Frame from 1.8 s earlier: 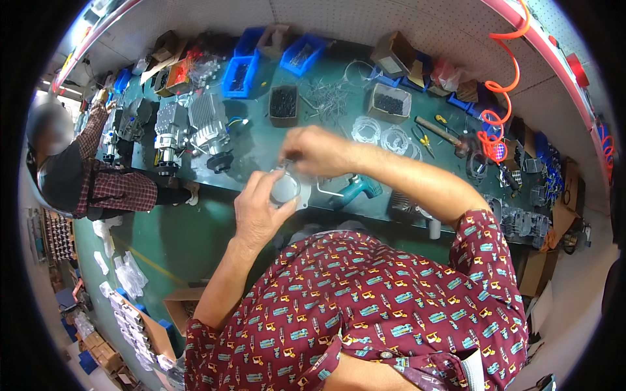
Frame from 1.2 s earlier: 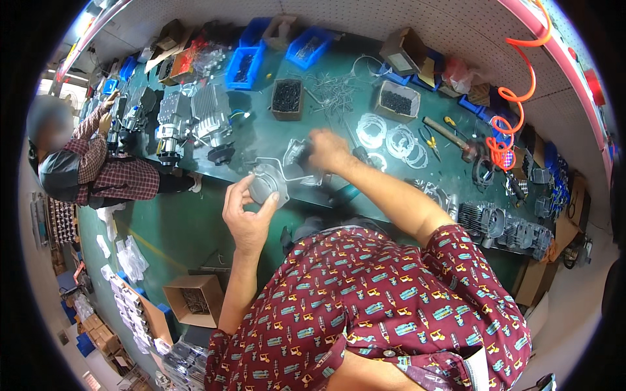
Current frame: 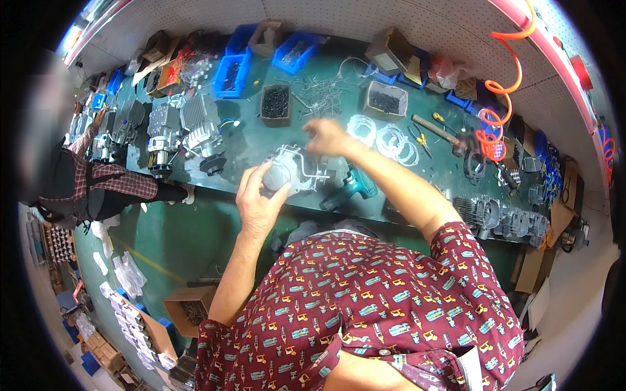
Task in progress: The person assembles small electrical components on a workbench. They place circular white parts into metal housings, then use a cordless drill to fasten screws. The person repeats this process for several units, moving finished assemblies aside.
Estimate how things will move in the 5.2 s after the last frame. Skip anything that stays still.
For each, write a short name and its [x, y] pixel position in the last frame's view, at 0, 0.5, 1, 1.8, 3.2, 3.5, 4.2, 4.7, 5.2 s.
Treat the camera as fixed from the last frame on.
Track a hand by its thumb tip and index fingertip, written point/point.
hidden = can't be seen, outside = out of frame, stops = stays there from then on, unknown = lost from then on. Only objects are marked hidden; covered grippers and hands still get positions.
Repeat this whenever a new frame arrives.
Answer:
round metal cover with wire: [278, 176] [271, 185] [278, 178] [275, 172] [301, 169] [300, 169] [302, 169] stops
left hand: [283, 187]/[270, 165] [278, 195]/[260, 176] [283, 190]/[268, 166] [279, 181]/[264, 163] [302, 177]/[292, 157] [302, 177]/[292, 158] [303, 179]/[295, 161] stops
right hand: [307, 147]/[305, 130] [309, 154]/[303, 143] [291, 140]/[286, 132] [281, 128]/[280, 114] [302, 145]/[292, 142] [303, 146]/[293, 142] [305, 149]/[298, 148] [298, 149]/[299, 149] [299, 150]/[300, 152]

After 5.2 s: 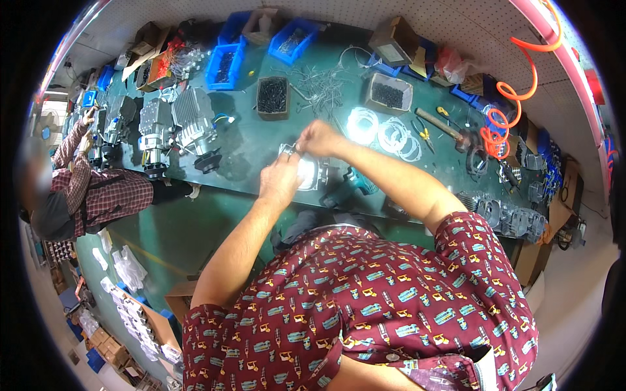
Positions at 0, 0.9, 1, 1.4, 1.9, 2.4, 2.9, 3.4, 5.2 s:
round metal cover with wire: [431, 227] [431, 227] [431, 227] [431, 227] [433, 225] [457, 205] [492, 218] [493, 227] [414, 237]
finned metal housing: [410, 200] [410, 200] [410, 200] [410, 200] [412, 198] [406, 194] [451, 225] stops
left hand: [303, 178]/[296, 159] [361, 218]/[363, 204] [363, 222]/[364, 209] [380, 203]/[370, 192] [396, 188]/[385, 187] [392, 186]/[377, 188] [452, 217]/[468, 179] [457, 216]/[473, 192] [392, 237]/[400, 215]
right hand: [298, 146]/[300, 148] [428, 239]/[425, 241] [433, 229]/[433, 230] [433, 195]/[437, 197] [429, 198]/[429, 200] [452, 195]/[452, 188] [494, 211]/[494, 206] [491, 208]/[491, 198] [407, 209]/[402, 196]

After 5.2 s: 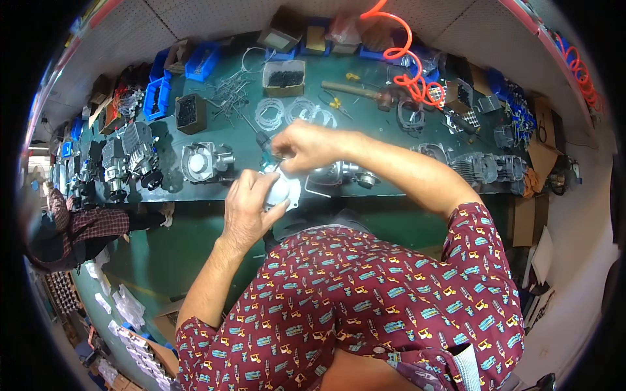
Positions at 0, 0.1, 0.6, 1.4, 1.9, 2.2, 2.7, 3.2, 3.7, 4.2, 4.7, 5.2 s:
round metal cover with wire: [281, 190] [278, 189] [268, 191] [265, 194] [268, 191] [279, 184] [319, 166] [322, 163] [325, 162] [326, 165] stops
finned metal housing: [326, 173] [326, 173] [321, 165] [322, 164] [322, 163] [326, 162] [342, 161] stops
left hand: [281, 203]/[275, 176] [282, 202]/[269, 178] [278, 201]/[257, 184] [272, 203]/[252, 185] [275, 201]/[256, 183] [287, 195]/[265, 175] [320, 177]/[308, 156] [320, 176]/[312, 155] [323, 177]/[317, 155] stops
right hand: [287, 168]/[282, 159] [289, 162]/[283, 146] [317, 161]/[314, 140] [324, 202]/[316, 179] [322, 200]/[317, 178] [329, 175]/[320, 167] [331, 130]/[321, 121] [327, 135]/[312, 128] [325, 142]/[311, 135] [323, 146]/[315, 142] [330, 147]/[328, 145] [316, 146]/[314, 144]

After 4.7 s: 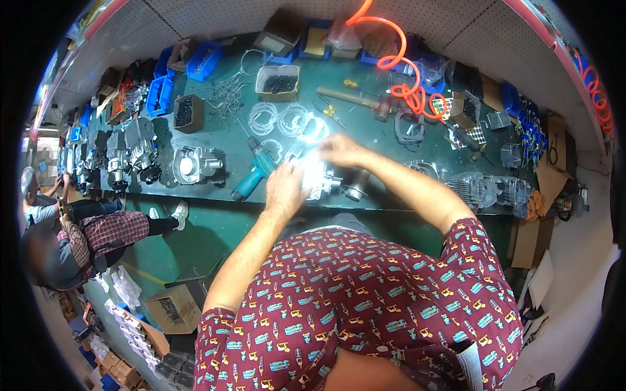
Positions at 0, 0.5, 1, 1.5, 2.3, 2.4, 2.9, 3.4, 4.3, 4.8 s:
round metal cover with wire: [356, 185] [356, 185] [356, 185] [356, 185] [377, 198] [379, 197] [378, 213] [385, 253] [453, 221] [457, 192]
left hand: [308, 188]/[302, 167] [308, 187]/[303, 166] [307, 190]/[303, 168] [304, 184]/[299, 162] [356, 213]/[345, 194] [353, 208]/[344, 191] [347, 214]/[351, 198] [349, 243]/[364, 226] [399, 223]/[392, 200] [416, 200]/[412, 179]
right hand: [318, 158]/[317, 155] [303, 156]/[302, 153] [304, 159]/[304, 158] [368, 184]/[371, 176] [361, 204]/[358, 202] [358, 205]/[356, 204] [377, 219]/[382, 208] [374, 217]/[367, 214] [425, 195]/[421, 152] [434, 183]/[431, 152]

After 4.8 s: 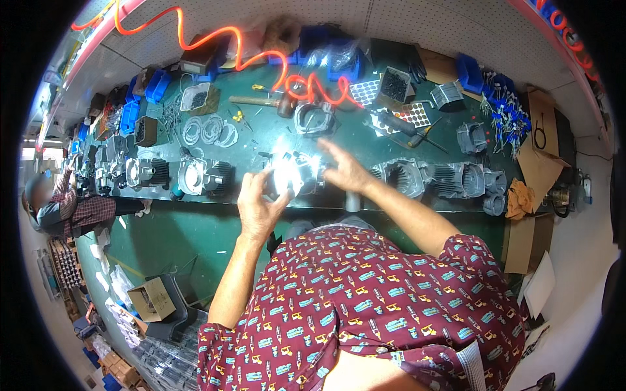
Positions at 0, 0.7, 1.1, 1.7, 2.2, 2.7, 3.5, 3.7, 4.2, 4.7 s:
round metal cover with wire: [286, 177] [305, 174] [304, 173] [304, 173] [307, 176] [307, 177] [298, 170] stops
round metal cover with wire: [353, 200] [353, 200] [353, 200] [353, 200] [353, 200] [353, 200] [352, 192] [350, 188] [350, 189] [357, 218]
left hand: [285, 192]/[272, 170] [304, 187]/[296, 166] [303, 188]/[296, 166] [301, 188]/[297, 167] [301, 187]/[295, 169] [298, 186]/[295, 170] [294, 178]/[291, 160] [298, 191]/[297, 177] [303, 226]/[301, 215] [340, 228]/[350, 205]
right hand: [324, 174]/[322, 140] [302, 150]/[290, 143] [303, 151]/[293, 146] [304, 152]/[292, 146] [306, 154]/[294, 150] [296, 153]/[295, 151] [346, 190]/[343, 197] [350, 169]/[346, 182] [349, 178]/[346, 186] [360, 229]/[356, 235]

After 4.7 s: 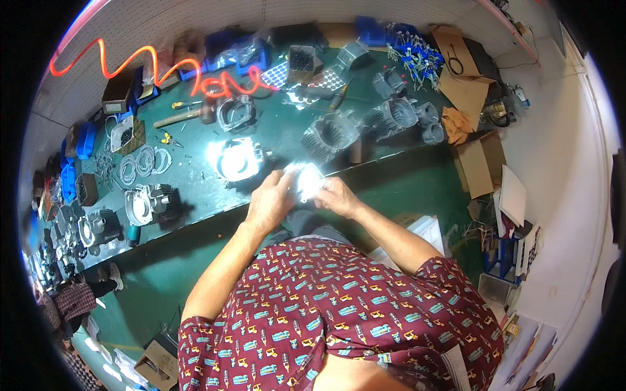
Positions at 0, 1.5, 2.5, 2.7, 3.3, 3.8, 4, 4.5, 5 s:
round metal cover with wire: [307, 182] [246, 208] [128, 310] [127, 314] [97, 317] [68, 297] [63, 300] [64, 299] [59, 296]
left hand: [295, 199]/[296, 172] [256, 220]/[232, 210] [142, 309]/[128, 311] [140, 313]/[127, 315] [108, 318]/[97, 315] [77, 300]/[68, 294] [71, 303]/[65, 300] [71, 305]/[66, 301] [64, 301]/[60, 297]
right hand: [315, 192]/[313, 201] [319, 126]/[316, 131] [115, 247]/[121, 247] [115, 290]/[119, 282] [101, 310]/[105, 307] [71, 289]/[75, 287] [58, 284]/[63, 283] [57, 228]/[57, 224] [60, 228]/[61, 227]

